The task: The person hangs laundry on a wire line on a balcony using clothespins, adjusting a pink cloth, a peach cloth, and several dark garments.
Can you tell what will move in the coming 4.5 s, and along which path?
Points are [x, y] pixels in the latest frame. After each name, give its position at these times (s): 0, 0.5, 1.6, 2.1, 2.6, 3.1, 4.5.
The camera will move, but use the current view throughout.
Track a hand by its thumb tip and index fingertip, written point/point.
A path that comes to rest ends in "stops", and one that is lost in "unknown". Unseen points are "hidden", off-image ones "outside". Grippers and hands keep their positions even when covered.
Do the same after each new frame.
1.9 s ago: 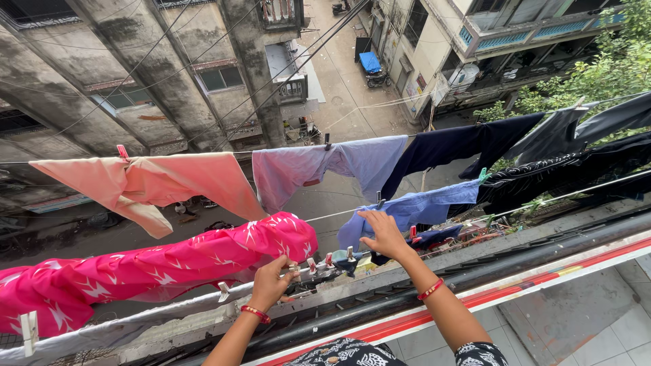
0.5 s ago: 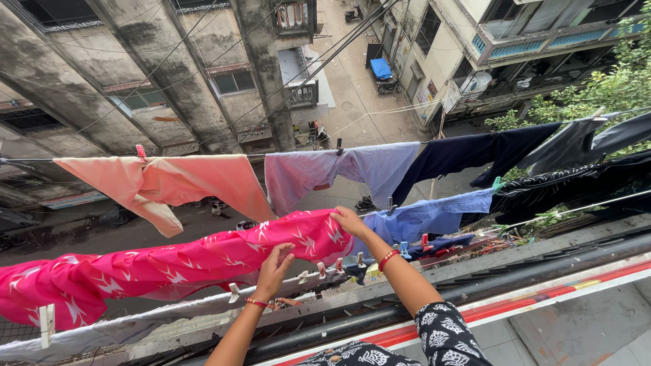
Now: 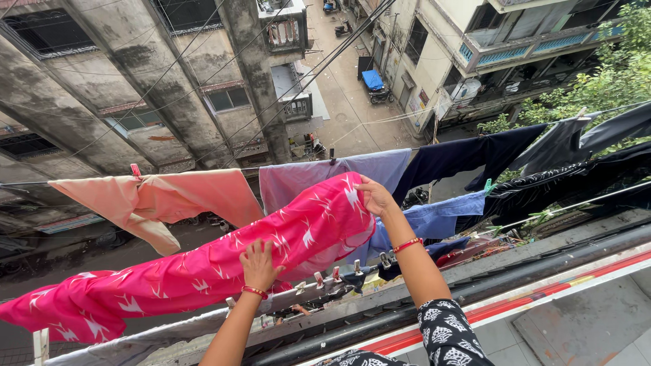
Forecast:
pink cloth with white pattern: [209, 269] [223, 252] [176, 265] [167, 279] [160, 283] [156, 286] [147, 290]
left hand: [283, 264]/[270, 241] [194, 203]/[192, 205] [78, 239]/[82, 240] [242, 241]/[235, 238] [308, 231]/[294, 223] [300, 225]/[304, 219] [275, 204]/[275, 210]
right hand: [356, 184]/[352, 174] [345, 202]/[343, 193] [305, 263]/[300, 261] [315, 217]/[306, 215] [302, 195]/[293, 184] [299, 179]/[292, 169] [312, 200]/[313, 200]

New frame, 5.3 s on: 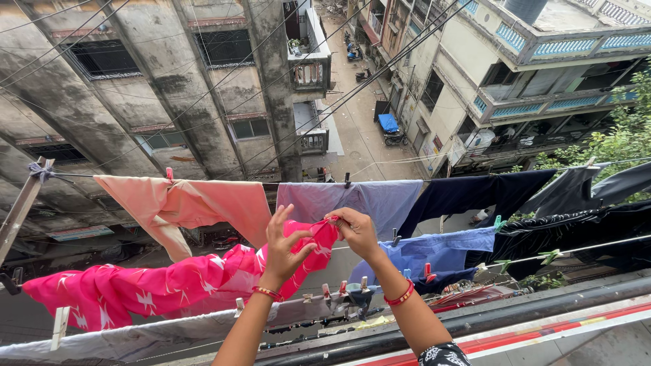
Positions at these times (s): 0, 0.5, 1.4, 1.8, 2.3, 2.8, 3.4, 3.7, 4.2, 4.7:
pink cloth with white pattern: [188, 282] [202, 280] [206, 278] [215, 273] [249, 243] [238, 276] [251, 288] [276, 286] [292, 284] [304, 284]
dark grey clothespin: [395, 237] [395, 237] [395, 237] [395, 237] [395, 237] [395, 237] [395, 237] [395, 237] [410, 240] [417, 246]
left hand: [314, 242]/[308, 234] [309, 254]/[316, 239] [317, 257]/[319, 244] [271, 240]/[270, 233] [258, 163]/[261, 157] [279, 255]/[291, 244] [361, 255]/[359, 253] [370, 252]/[368, 250] [373, 251]/[375, 249] [388, 260]/[390, 257]
right hand: [334, 221]/[328, 219] [376, 184]/[372, 181] [401, 181]/[398, 178] [439, 163]/[435, 161] [411, 149]/[408, 151] [416, 202]/[412, 207] [388, 269]/[393, 266] [391, 266]/[382, 255] [395, 260]/[396, 254] [397, 267]/[400, 258]

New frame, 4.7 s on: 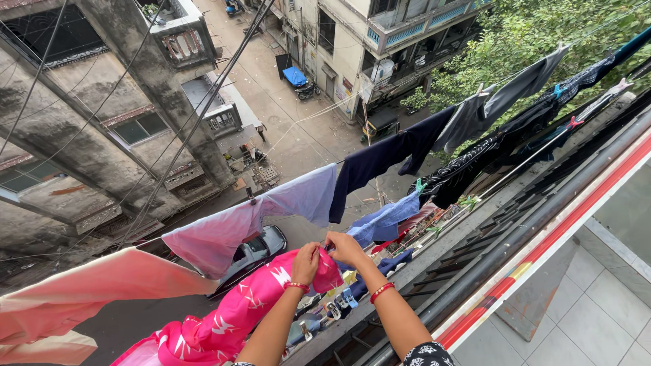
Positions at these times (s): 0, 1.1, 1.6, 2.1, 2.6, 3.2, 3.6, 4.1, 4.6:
pink cloth with white pattern: [232, 315] [223, 332] [124, 360] [159, 313] [194, 282] [179, 286] [138, 304] [79, 338] outside
dark grey clothespin: [329, 245] [323, 252] [290, 243] stops
left hand: [317, 250]/[319, 247] [307, 271]/[303, 269] [217, 309]/[205, 288] [105, 349]/[96, 345] [47, 336]/[38, 353] outside outside outside outside
right hand: [329, 253]/[329, 243] [334, 256]/[321, 234] [327, 232]/[325, 207] [187, 277]/[205, 265] [274, 264]/[278, 261] [160, 276]/[169, 283] [213, 230]/[192, 217] [138, 351]/[132, 349] [77, 343]/[69, 317]

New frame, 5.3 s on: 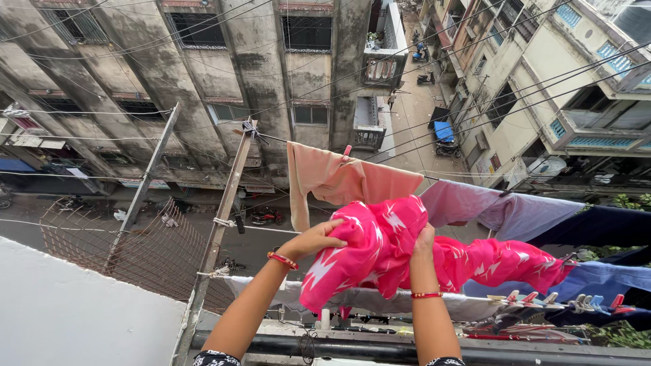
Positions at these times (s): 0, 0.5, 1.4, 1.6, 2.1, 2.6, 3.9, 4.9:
pink cloth with white pattern: [402, 249] [401, 255] [375, 259] [356, 258] [361, 255] [373, 258] [402, 262] [389, 255]
black clothespin: [239, 224] [239, 224] [239, 224] hidden hidden hidden [249, 197] [222, 224]
left hand: [345, 244]/[352, 227] [316, 236]/[312, 236] [257, 205]/[259, 209] [221, 210]/[225, 213] [244, 214]/[239, 212] [249, 203]/[247, 206] [262, 219]/[260, 221] [237, 238]/[235, 230]
right hand: [420, 211]/[411, 199] [405, 230]/[400, 222] [369, 282]/[365, 278] [421, 243]/[428, 237] [481, 260]/[486, 254] [381, 238]/[381, 236] [250, 199]/[256, 196] [253, 241]/[255, 210]

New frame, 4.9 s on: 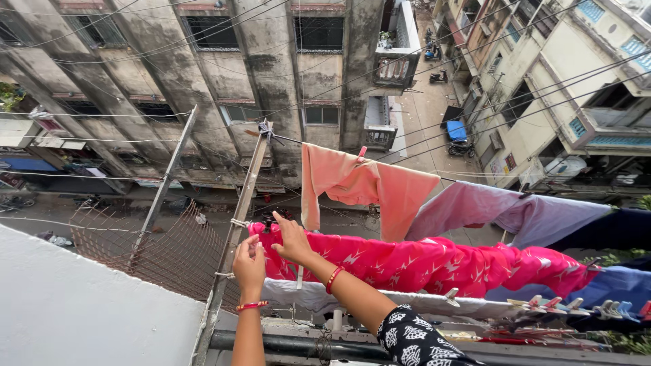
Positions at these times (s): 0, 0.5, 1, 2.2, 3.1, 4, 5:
pink cloth with white pattern: [412, 264] [362, 256] [347, 269] [363, 268] [359, 273] [361, 270] [393, 262]
left hand: [259, 245]/[257, 237] [275, 246]/[274, 239] [376, 250]/[370, 241] [345, 230]/[337, 234] [370, 253]/[362, 253] [380, 254]/[368, 248] [435, 222]/[435, 219]
right hand: [274, 247]/[276, 216] [441, 260]/[458, 247] [453, 268]/[471, 265] [445, 256]/[443, 256] [464, 267]/[464, 268] [458, 262]/[458, 253] [466, 260]/[462, 232]

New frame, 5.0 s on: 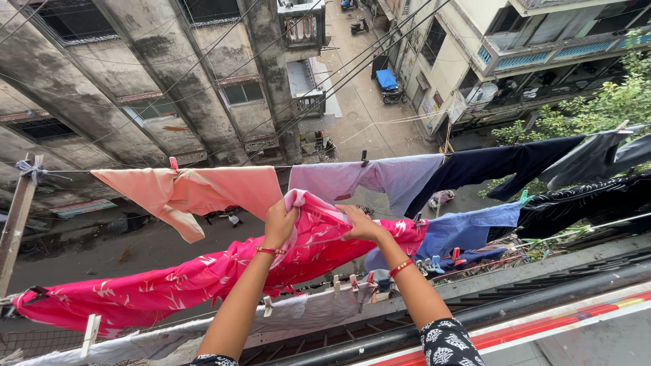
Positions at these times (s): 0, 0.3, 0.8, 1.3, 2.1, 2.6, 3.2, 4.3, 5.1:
pink cloth with white pattern: [244, 264] [247, 264] [238, 268] [246, 255] [246, 263] [235, 263] [230, 267] [225, 265] [222, 264]
left hand: [295, 207]/[296, 204] [296, 224]/[301, 213] [301, 247]/[299, 244] [224, 208]/[223, 209] [230, 231]/[231, 228] [263, 252]/[257, 242] [256, 258]/[252, 240] [250, 250]/[247, 241] [249, 252]/[245, 242]
right hand: [340, 234]/[333, 208] [400, 212]/[391, 198] [375, 237]/[373, 231] [341, 237]/[339, 231] [361, 217]/[360, 216] [361, 235]/[358, 224] [358, 266]/[355, 243] [336, 274]/[333, 261] [366, 271]/[357, 244]

